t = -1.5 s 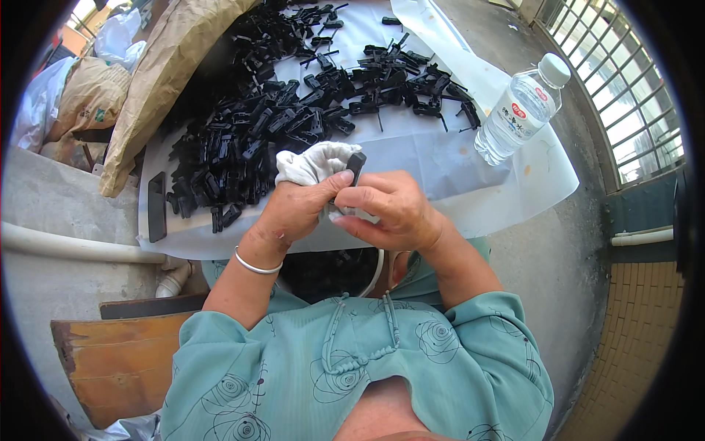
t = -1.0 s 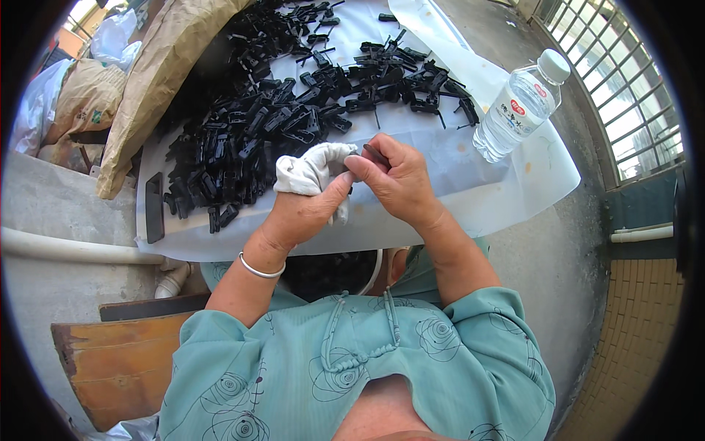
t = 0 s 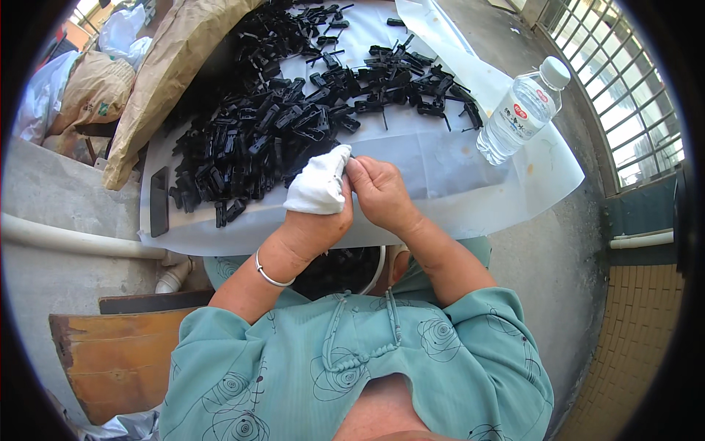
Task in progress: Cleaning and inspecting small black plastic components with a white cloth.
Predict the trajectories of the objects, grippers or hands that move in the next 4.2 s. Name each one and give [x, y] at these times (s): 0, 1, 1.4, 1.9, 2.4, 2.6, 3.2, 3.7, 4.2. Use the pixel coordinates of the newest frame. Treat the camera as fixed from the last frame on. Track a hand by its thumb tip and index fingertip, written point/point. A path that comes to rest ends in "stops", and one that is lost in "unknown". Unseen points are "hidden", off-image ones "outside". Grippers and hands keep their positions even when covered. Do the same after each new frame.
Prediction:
black plastic clip: hidden hidden hidden [401, 138] [403, 137] [373, 157] [342, 198] [331, 209] [322, 209]
left hand: [342, 176]/[348, 151] [346, 174]/[351, 158] [306, 146]/[307, 107] [316, 171]/[315, 145] [349, 146]/[360, 139] [354, 152]/[369, 149] [335, 210]/[335, 181] [328, 233]/[328, 203] [327, 219]/[325, 192]
right hand: [348, 161]/[347, 181] [354, 168]/[361, 178] [359, 131]/[366, 134] [391, 143]/[392, 127] [420, 127]/[397, 126] [383, 145]/[368, 147] [346, 224]/[343, 199] [327, 205]/[335, 198] [338, 213]/[343, 220]

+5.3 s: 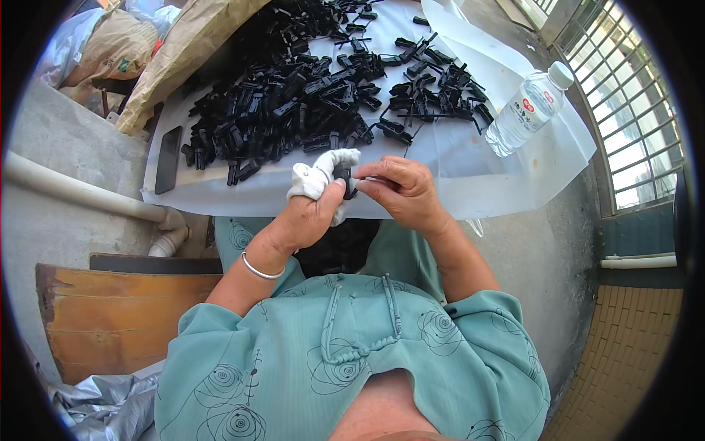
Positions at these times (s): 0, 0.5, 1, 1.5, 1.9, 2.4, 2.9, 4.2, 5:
black plastic clip: [344, 181] [349, 176] [290, 112] hidden hidden hidden hidden hidden hidden
black plastic clip: [391, 127] [391, 127] [387, 129] [369, 171] [366, 159] [358, 166] [342, 148] [359, 165] hidden
left hand: [345, 182]/[353, 159] [350, 189]/[359, 171] [298, 123]/[297, 86] [366, 181]/[378, 152] [363, 166]/[366, 146] [359, 176]/[362, 150] [345, 153]/[350, 135] [362, 178]/[371, 162] [331, 85]/[341, 55]
right hand: [359, 185]/[363, 175] [356, 180]/[361, 191] [378, 146]/[387, 143] [374, 185]/[376, 162] [361, 182]/[371, 170] [362, 168]/[370, 181] [370, 174]/[371, 171] [369, 168]/[374, 179] [421, 136]/[422, 130]

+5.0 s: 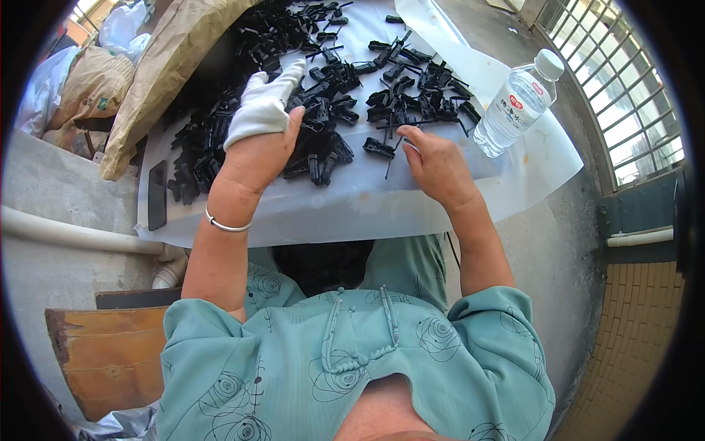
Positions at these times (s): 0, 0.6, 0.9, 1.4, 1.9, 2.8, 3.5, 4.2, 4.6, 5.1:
black plastic clip: [379, 148] [368, 161] [367, 174] [359, 176] [341, 154] [351, 173] hidden hidden hidden hidden
black plastic clip: hidden hidden hidden hidden hidden hidden [394, 124] [364, 161] [362, 167] [347, 160]
left hand: [300, 107]/[306, 73] [370, 173]/[367, 156] [367, 181]/[371, 157] [364, 187]/[363, 163] [348, 162]/[348, 139] [355, 185]/[364, 167] [326, 135]/[321, 106] [364, 178]/[367, 160] [363, 179]/[365, 157] [353, 168]/[357, 142]
right hand: [404, 145]/[404, 138] [375, 187]/[380, 183] [367, 166]/[384, 171] [369, 173]/[377, 187] [374, 177]/[374, 175] [365, 181]/[371, 191] [415, 142]/[418, 137] [376, 164]/[384, 179] [363, 165]/[360, 184] [376, 179]/[377, 174]

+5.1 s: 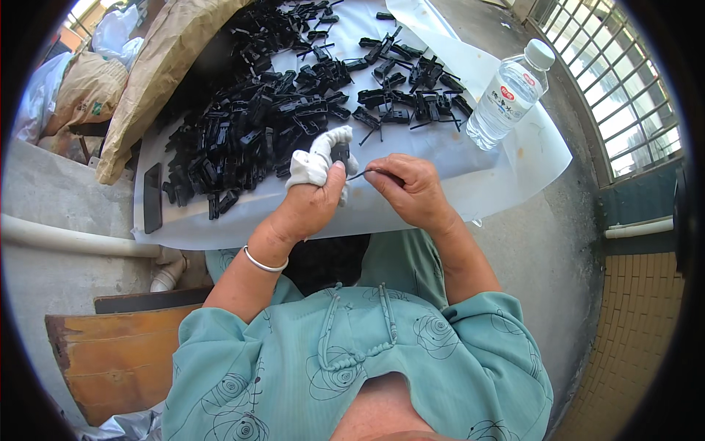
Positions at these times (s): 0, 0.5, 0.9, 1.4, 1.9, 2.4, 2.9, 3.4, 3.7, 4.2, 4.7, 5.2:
black plastic clip: [339, 157] [352, 165] [350, 162] hidden hidden hidden hidden hidden hidden hidden hidden hidden
black plastic clip: [367, 118] [367, 118] [367, 118] [371, 119] [362, 133] [357, 158] [349, 167] [341, 162] [325, 152] [344, 166] hidden hidden
black plastic clip: [395, 116] [395, 116] [395, 116] [395, 116] [395, 116] [395, 116] [395, 116] [395, 116] [395, 116] [395, 116] [400, 123] [347, 153]
left hand: [345, 164]/[350, 138] [354, 178]/[360, 159] [352, 180]/[358, 160] [294, 124]/[285, 93] [353, 150]/[350, 130] [359, 169]/[359, 148] [353, 177]/[355, 156] [348, 166]/[345, 142] [335, 161]/[339, 137] [348, 179]/[355, 160] [302, 121]/[288, 87] [333, 149]/[344, 145]
right hand: [369, 174]/[371, 169] [356, 172]/[360, 182] [352, 169]/[358, 187] [386, 130]/[385, 121] [379, 146]/[382, 142] [359, 176]/[363, 166] [360, 166]/[367, 178] [355, 158]/[357, 170] [362, 177]/[362, 169] [353, 172]/[359, 179] [388, 147]/[398, 142] [360, 187]/[368, 180]

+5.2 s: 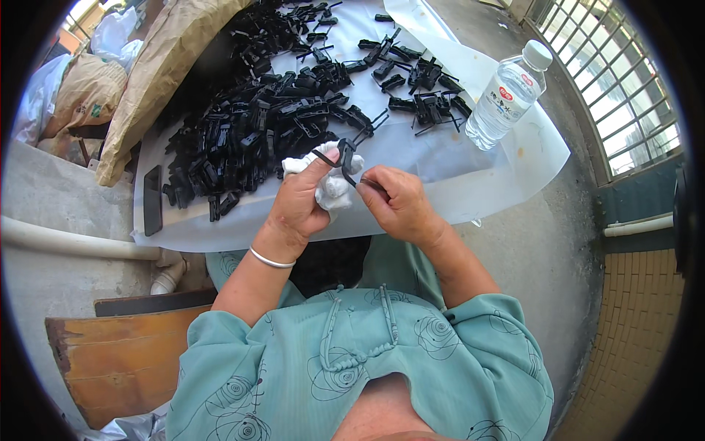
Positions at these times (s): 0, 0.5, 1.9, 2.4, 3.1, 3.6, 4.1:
black plastic clip: [346, 155] [354, 164] [327, 157] [340, 169] hidden hidden hidden
black plastic clip: hidden hidden hidden hidden [374, 121] [351, 157] [347, 168]
left hand: [331, 151]/[342, 147] [355, 179]/[356, 159] [333, 164]/[339, 143] [343, 181]/[350, 161] [335, 156]/[331, 135] [350, 172]/[351, 149] [352, 176]/[351, 160]
right hand: [359, 189]/[367, 182] [360, 165]/[367, 178] [361, 174]/[364, 168] [348, 174]/[357, 182] [381, 140]/[381, 135] [357, 167]/[372, 168] [355, 169]/[364, 181]

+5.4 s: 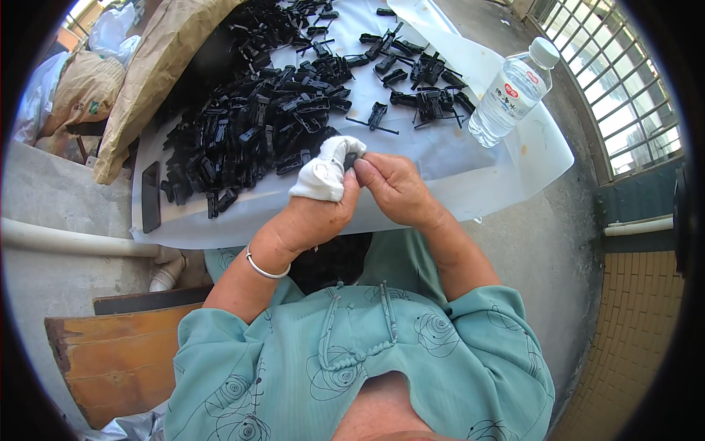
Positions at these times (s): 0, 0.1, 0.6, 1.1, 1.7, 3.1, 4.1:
black plastic clip: [377, 115] [377, 115] [354, 153] [352, 158] [348, 162] [349, 162] hidden
tangle of black plastic clips: [434, 104] [434, 104] [434, 104] [434, 104] [434, 104] [434, 104] [389, 132]
left hand: [350, 170]/[357, 148] [310, 132]/[304, 90] [359, 157]/[351, 144] [355, 173]/[355, 152] [350, 174]/[352, 152] [350, 177]/[360, 159] [340, 161]/[346, 144]
right hand: [355, 169]/[361, 178] [378, 136]/[386, 136] [363, 179]/[367, 176] [363, 161]/[369, 175] [355, 163]/[351, 175] [352, 171]/[358, 184] [405, 132]/[410, 125]

